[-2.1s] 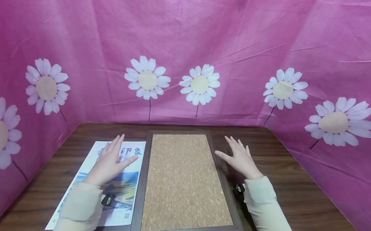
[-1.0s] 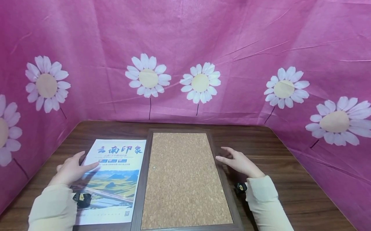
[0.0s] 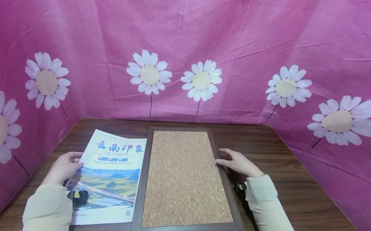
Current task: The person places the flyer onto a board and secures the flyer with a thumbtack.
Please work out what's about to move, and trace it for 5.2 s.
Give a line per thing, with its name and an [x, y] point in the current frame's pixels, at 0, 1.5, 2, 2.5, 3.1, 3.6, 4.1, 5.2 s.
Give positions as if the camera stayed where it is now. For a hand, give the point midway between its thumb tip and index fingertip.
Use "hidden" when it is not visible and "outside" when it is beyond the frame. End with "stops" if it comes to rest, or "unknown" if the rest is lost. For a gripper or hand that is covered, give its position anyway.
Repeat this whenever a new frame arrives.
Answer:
landscape travel flyer: [107, 173] [117, 149] [140, 152] [147, 155] [149, 159] [147, 166] [154, 164] [176, 167]
left hand: [81, 160] [90, 131] [116, 133] [124, 135] [127, 138] [130, 144] [134, 148] [155, 159]

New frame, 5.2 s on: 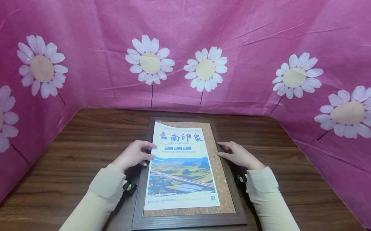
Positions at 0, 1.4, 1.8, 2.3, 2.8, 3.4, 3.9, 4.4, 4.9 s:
small thumbtack: hidden [238, 146] [238, 146] [236, 148] [236, 146] [220, 136] [194, 127] [184, 131] [185, 131]
left hand: [158, 153] [153, 151] stops
right hand: [223, 149] [243, 145] [244, 148] [241, 150] [241, 149] [224, 136] [199, 128] [187, 132] [188, 132]

